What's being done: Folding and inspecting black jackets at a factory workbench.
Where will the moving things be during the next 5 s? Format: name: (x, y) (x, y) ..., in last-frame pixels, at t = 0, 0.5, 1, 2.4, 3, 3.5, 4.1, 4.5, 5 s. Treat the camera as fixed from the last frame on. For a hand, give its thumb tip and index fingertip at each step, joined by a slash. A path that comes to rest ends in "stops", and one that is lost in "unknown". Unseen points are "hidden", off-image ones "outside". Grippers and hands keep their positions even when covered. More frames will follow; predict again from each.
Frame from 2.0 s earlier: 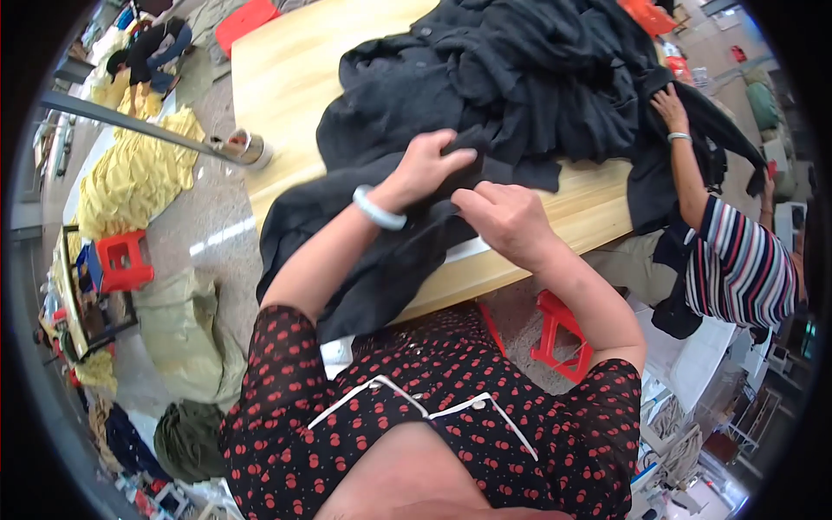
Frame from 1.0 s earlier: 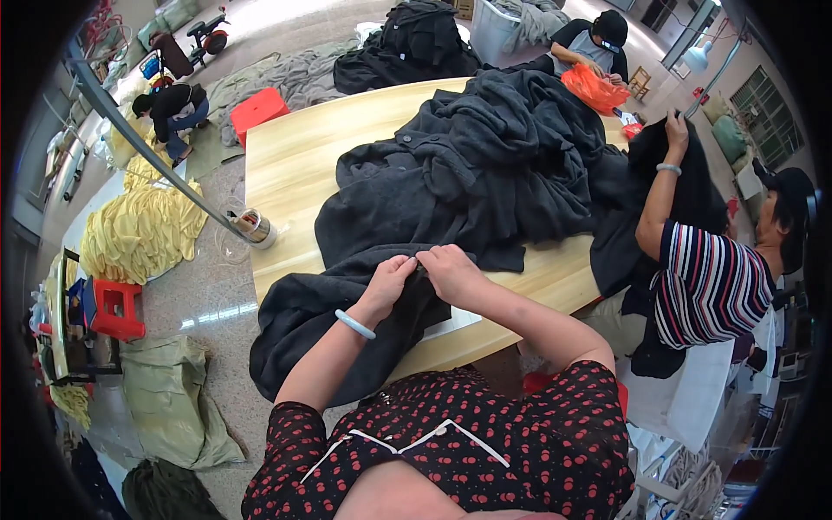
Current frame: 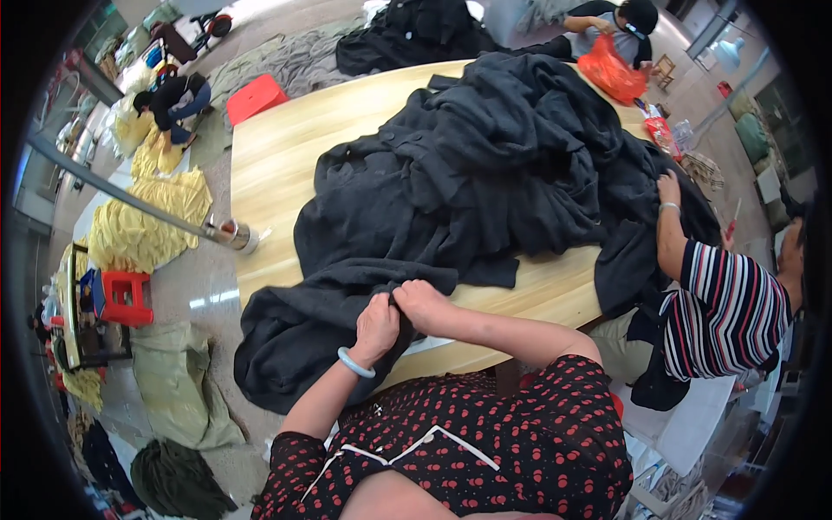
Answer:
black buttoned jacket: (325, 328) (318, 325) (302, 333) (330, 327) (322, 330) (333, 320) stops
left hand: (392, 304)/(391, 300) (390, 293)/(391, 288) (391, 307)/(378, 296) (344, 315)/(338, 289) (275, 353)/(274, 346) (356, 314)/(348, 305) (378, 313)/(374, 311) (376, 306)/(376, 306) (378, 323)/(370, 317)
right hand: (409, 306)/(405, 300) (407, 287)/(405, 284) (410, 272)/(403, 273) (430, 268)/(419, 268) (438, 263)/(436, 266) (382, 320)/(383, 310) (387, 326)/(384, 323) (384, 317)/(380, 314) (389, 317)/(387, 316)

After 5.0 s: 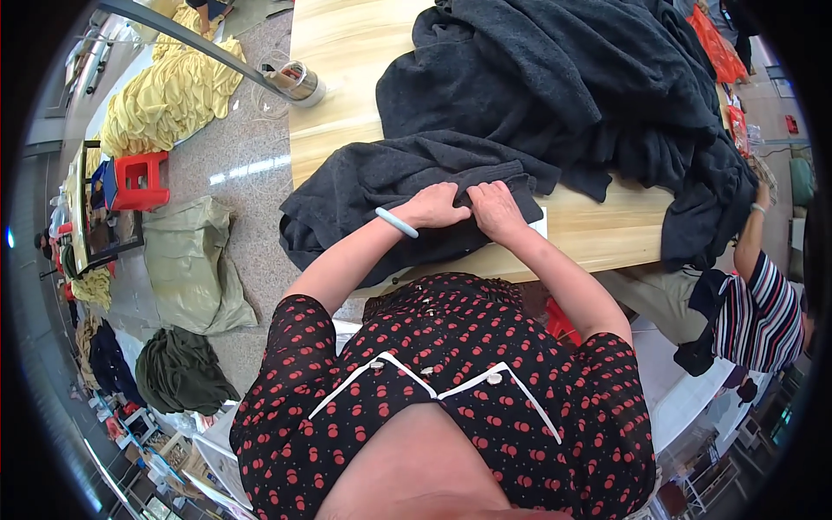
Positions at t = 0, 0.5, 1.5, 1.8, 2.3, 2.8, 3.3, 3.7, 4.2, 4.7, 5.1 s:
left hand: (463, 206)/(450, 199) (455, 198)/(450, 196) (414, 214)/(406, 212) (418, 214)/(410, 205) (415, 204)/(415, 212) (415, 221)/(408, 214) (423, 217)/(425, 209) (403, 206)/(401, 210) (386, 224)/(387, 222) (382, 215)/(375, 206) (383, 209)/(377, 209)
right hand: (476, 202)/(475, 200) (482, 202)/(477, 197) (430, 231)/(432, 220) (432, 222)/(431, 220) (433, 213)/(429, 204) (435, 214)/(432, 211) (441, 209)/(432, 195) (474, 183)/(467, 175) (411, 244)/(415, 233) (408, 249)/(407, 244) (399, 221)/(393, 215)

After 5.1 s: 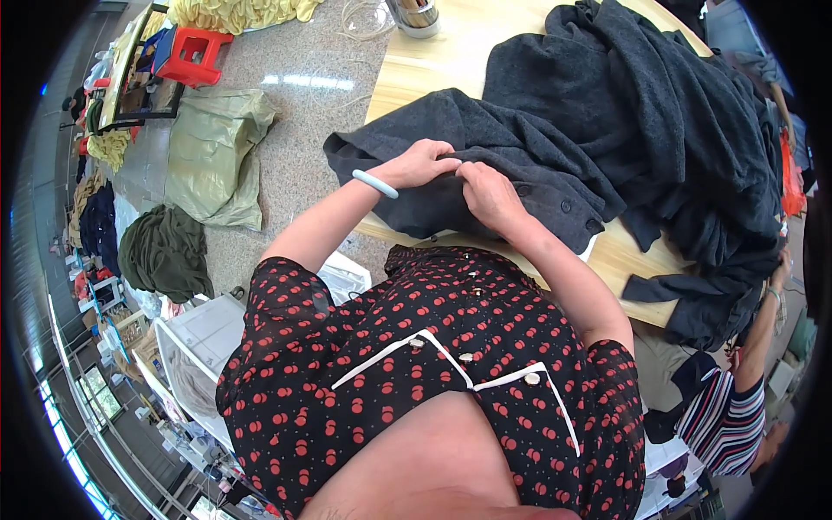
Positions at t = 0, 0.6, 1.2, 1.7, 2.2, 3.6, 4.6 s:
black buttoned jacket: hidden hidden hidden hidden hidden (655, 108) (609, 142)
left hand: (455, 166)/(448, 163) (465, 171)/(454, 172) (453, 182)/(450, 177) (461, 187)/(454, 182) (422, 212)/(419, 219) (409, 190)/(410, 196) (409, 172)/(421, 164)
right hand: (469, 183)/(465, 176) (472, 180)/(475, 175) (476, 186)/(475, 185) (478, 188)/(481, 171) (484, 164)/(476, 142) (669, 46)/(677, 54) (676, 111)/(674, 85)

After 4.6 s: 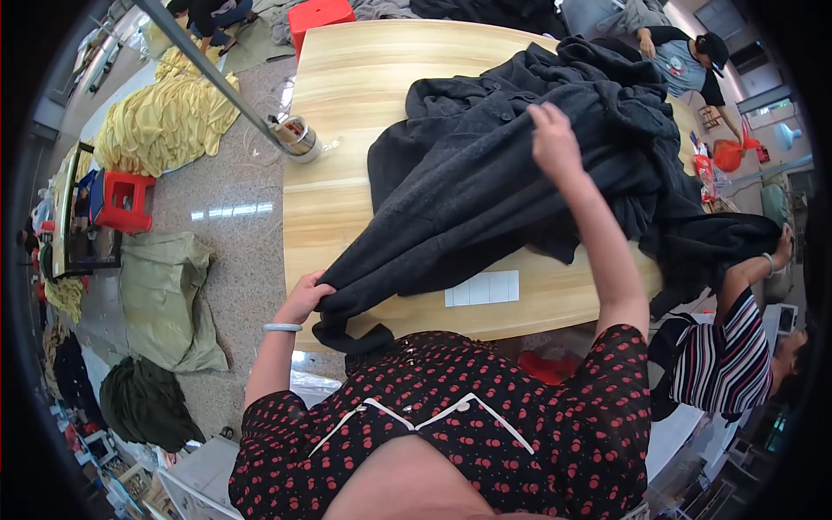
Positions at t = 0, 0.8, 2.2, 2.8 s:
black buttoned jacket: (487, 195) (451, 213) (418, 240) (420, 238)
left hand: (333, 288)/(341, 277) (309, 211)/(304, 198) (330, 260)/(326, 253) (370, 269)/(374, 265)
right hand: (540, 133)/(529, 111) (540, 201)/(536, 189) (442, 303)/(438, 297) (433, 282)/(438, 277)

